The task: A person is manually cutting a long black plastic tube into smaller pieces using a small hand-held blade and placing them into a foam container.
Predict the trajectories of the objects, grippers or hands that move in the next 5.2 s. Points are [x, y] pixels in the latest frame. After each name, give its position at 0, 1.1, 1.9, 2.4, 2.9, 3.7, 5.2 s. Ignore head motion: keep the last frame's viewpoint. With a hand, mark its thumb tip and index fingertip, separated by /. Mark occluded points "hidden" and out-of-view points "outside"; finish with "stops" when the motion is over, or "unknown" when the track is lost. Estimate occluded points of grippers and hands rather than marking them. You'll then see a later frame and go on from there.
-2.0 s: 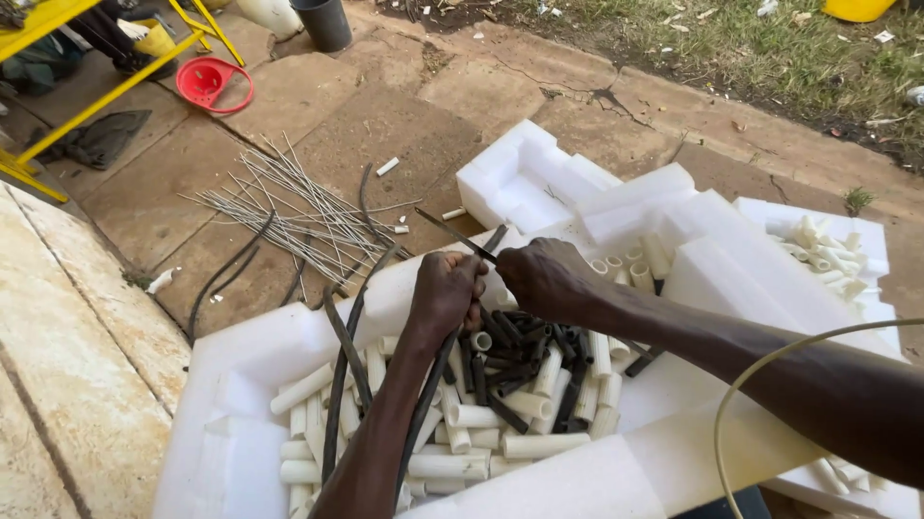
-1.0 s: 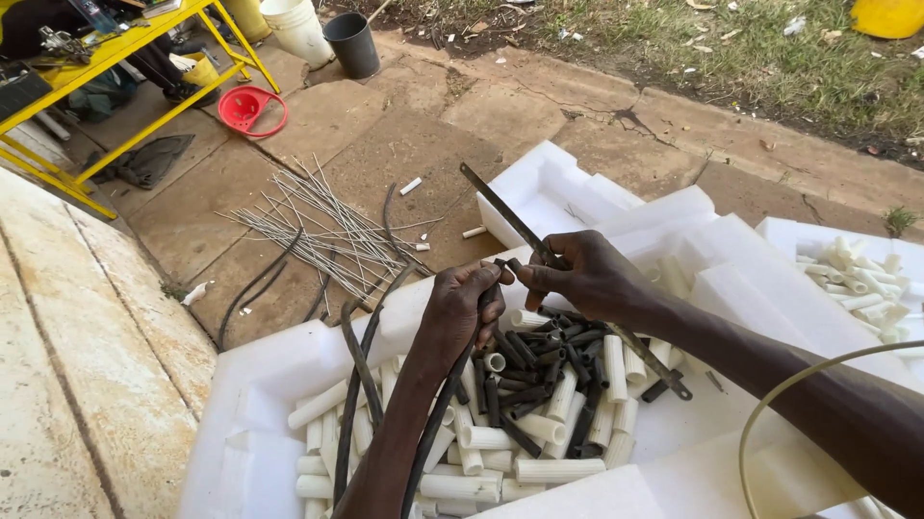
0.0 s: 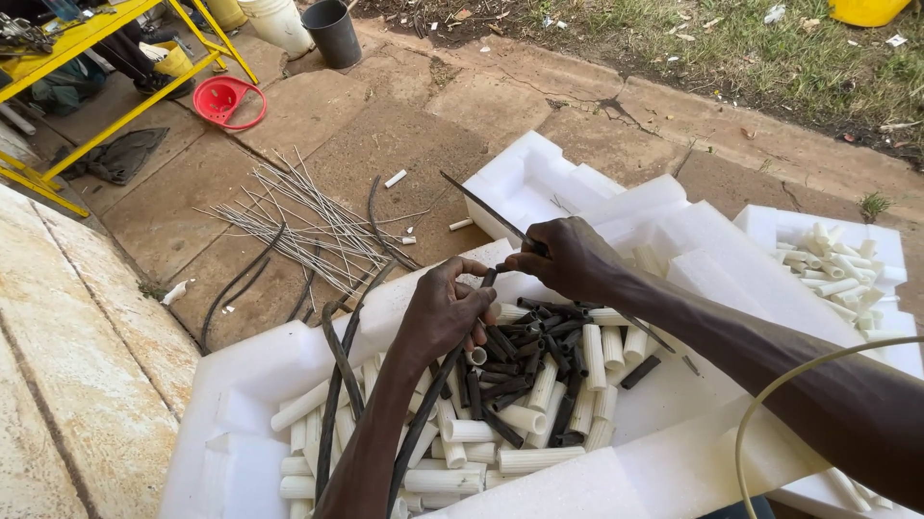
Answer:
hacksaw blade: [569, 271] [564, 317] [573, 328] [582, 335] [616, 352] [552, 262] [595, 337]
left hand: [496, 291]/[489, 278] [484, 283]/[486, 278] [484, 280]/[488, 278] [483, 280]/[486, 277] [476, 282]/[477, 274] [487, 277]/[495, 268] [487, 282]/[483, 276]
right hand: [507, 261]/[530, 265] [522, 309]/[528, 310] [521, 304]/[539, 328] [534, 316]/[544, 328] [558, 319]/[579, 345] [508, 257]/[502, 260] [545, 322]/[558, 338]

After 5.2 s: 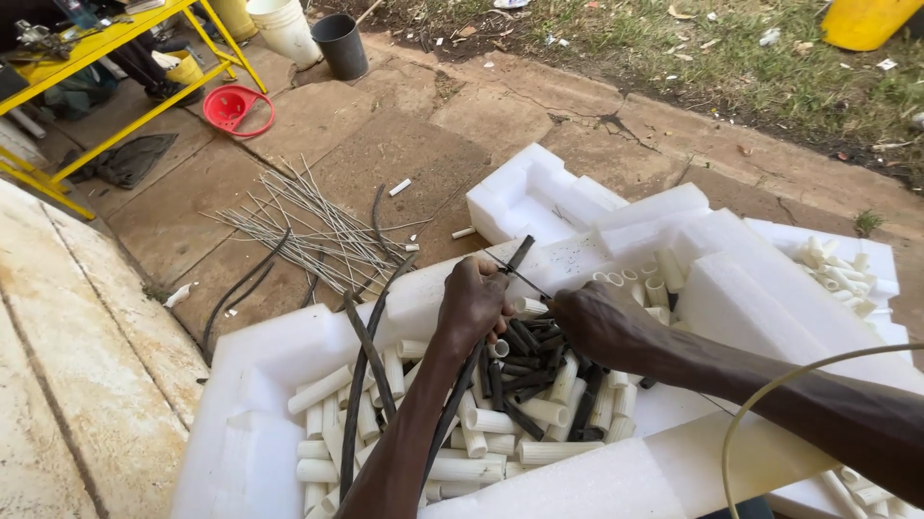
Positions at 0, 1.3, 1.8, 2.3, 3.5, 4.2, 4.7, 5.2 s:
hacksaw blade: [606, 334] [585, 315] [596, 320] [590, 317] [588, 315] [560, 234] [553, 274] [563, 286]
left hand: [503, 279]/[497, 274] [500, 279]/[498, 277] [502, 280]/[500, 278] [499, 279]/[498, 278] [506, 279]/[506, 275] [500, 280]/[505, 275] [514, 267]/[515, 266] [518, 263]/[519, 277]
right hand: [557, 320]/[570, 336] [530, 291]/[542, 306] [537, 293]/[558, 319] [524, 285]/[544, 310] [523, 280]/[539, 307] [522, 221]/[521, 217] [518, 272]/[521, 277] [524, 270]/[542, 284]

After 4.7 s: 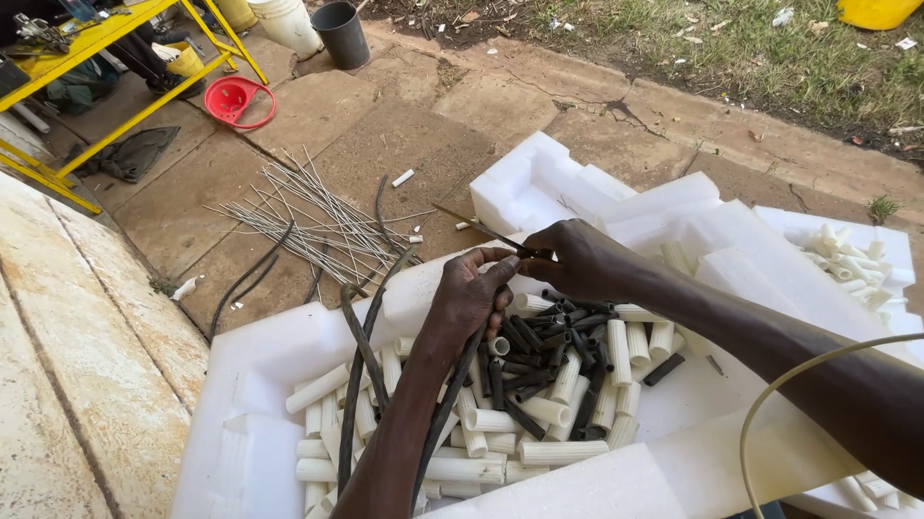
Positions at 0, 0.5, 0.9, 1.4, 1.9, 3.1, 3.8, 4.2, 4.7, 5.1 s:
hacksaw blade: [556, 270] [567, 281] [542, 267] [574, 274] [588, 268] [579, 256] [601, 242] [591, 271] [597, 282] [595, 302]
long black plastic tube: [455, 383] [454, 389] [459, 393] [461, 384] [481, 372] [465, 374] [454, 360] [448, 351] [448, 361] [449, 406]
left hand: [516, 264]/[517, 262] [520, 259]/[522, 273] [512, 266]/[514, 277] [526, 238]/[531, 278] [522, 238]/[528, 269] [529, 261]/[541, 279] [494, 265]/[490, 263] [507, 253]/[501, 244] [516, 255]/[505, 247] [512, 288]/[499, 280]
right hand: [520, 268]/[523, 273] [526, 266]/[545, 280] [524, 259]/[548, 282] [519, 250]/[534, 273] [541, 249]/[540, 264] [518, 249]/[522, 264] [561, 212]/[554, 226] [545, 240]/[528, 223] [550, 257]/[527, 240] [551, 281]/[523, 261]

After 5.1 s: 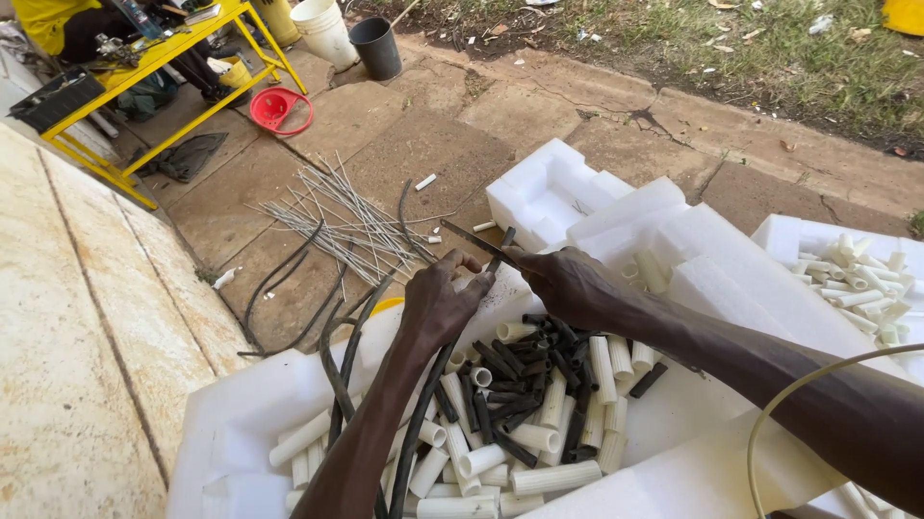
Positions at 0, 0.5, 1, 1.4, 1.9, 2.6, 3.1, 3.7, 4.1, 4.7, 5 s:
hacksaw blade: [566, 296] [551, 300] [551, 289] [568, 301] [574, 299] [582, 302] [574, 297] [595, 306] [579, 292] [613, 321] [581, 300]
long black plastic tube: [430, 383] [408, 397] [430, 381] [443, 372] [445, 370] [450, 373] stops
right hand: [525, 275]/[503, 256] [501, 282]/[479, 261] [525, 271]/[509, 261] [525, 276]/[506, 251] [527, 272]/[512, 264] [534, 277]/[520, 274] [548, 290]/[517, 268] [559, 289]/[531, 271] [532, 287]/[505, 273] [563, 302]/[531, 268] [528, 291]/[500, 271]

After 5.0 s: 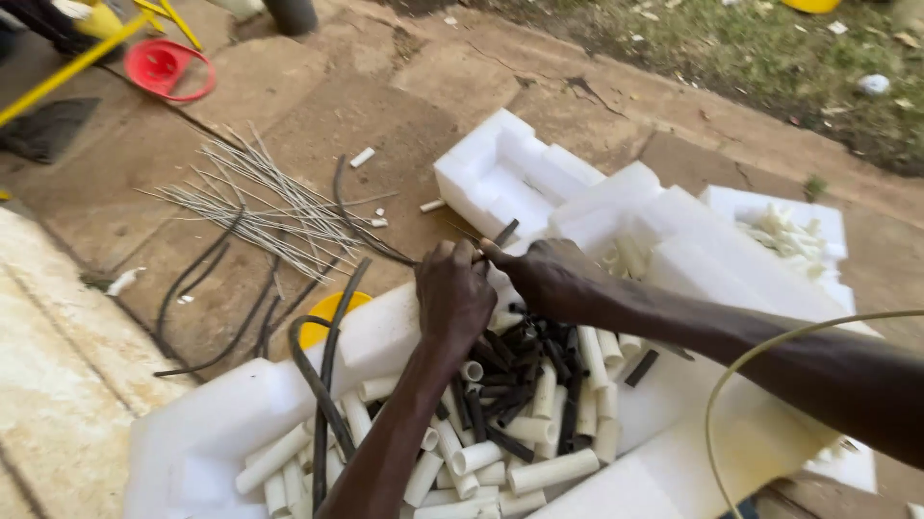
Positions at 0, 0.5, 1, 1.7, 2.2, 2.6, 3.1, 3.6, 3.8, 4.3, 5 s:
hacksaw blade: [570, 288] [571, 285] [568, 282] [613, 316] [610, 315] [544, 273] [546, 265] [555, 279] [619, 311] [624, 316] [541, 234]
long black plastic tube: [436, 386] [433, 385] [433, 382] [428, 384] [425, 385] [428, 388] [431, 384] [429, 388] [431, 382] [428, 386] [416, 388]
left hand: [484, 263]/[476, 268] [477, 262]/[471, 265] [480, 256]/[472, 259] [470, 260]/[466, 260] [467, 259]/[463, 259] [470, 262]/[462, 268] [474, 257]/[467, 261] [470, 257]/[464, 263] [470, 257]/[466, 259] [469, 256]/[466, 257] [462, 246]/[465, 246]
right hand: [513, 283]/[478, 262] [517, 281]/[478, 258] [519, 275]/[491, 257] [554, 303]/[514, 265] [560, 294]/[531, 276] [495, 267]/[461, 258] [487, 260]/[468, 258] [484, 264]/[454, 251] [560, 288]/[528, 259] [544, 287]/[515, 267] [486, 202]/[492, 213]

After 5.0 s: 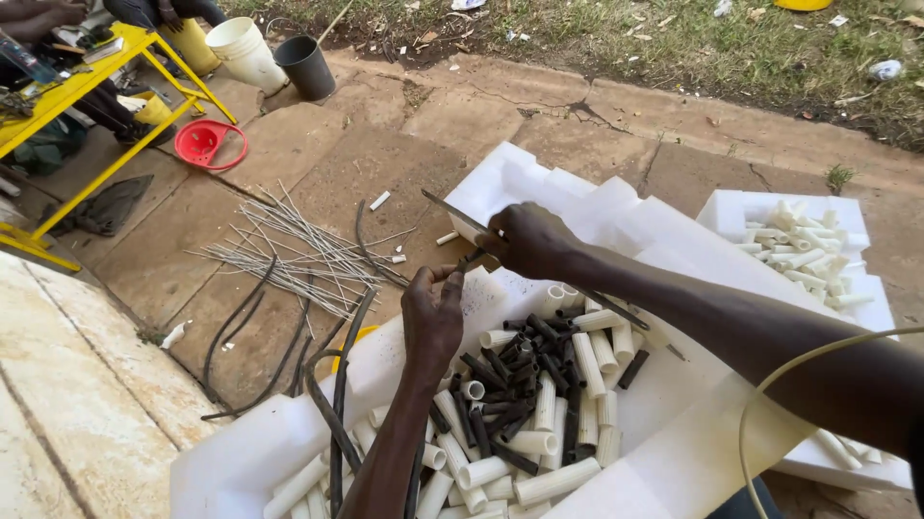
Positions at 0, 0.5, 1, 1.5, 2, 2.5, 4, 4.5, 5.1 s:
hacksaw blade: [534, 259] [564, 291] [555, 288] [553, 288] [553, 302] [597, 332] [545, 301] [669, 363] [573, 309]
long black plastic tube: [424, 411] [430, 409] [431, 414] [427, 407] [440, 406] [453, 408] [472, 403] [471, 405] [456, 405]
left hand: [458, 276]/[463, 276] [481, 288]/[471, 279] [478, 298]/[458, 292] [472, 295]/[467, 280] [472, 293]/[471, 292] stops
right hand: [480, 235]/[488, 244] [502, 270]/[512, 279] [500, 273]/[517, 286] [497, 276]/[520, 285] [498, 287]/[501, 284] [514, 291]/[528, 304] [496, 286]/[504, 290] [566, 323]/[584, 330] [503, 287]/[515, 291]

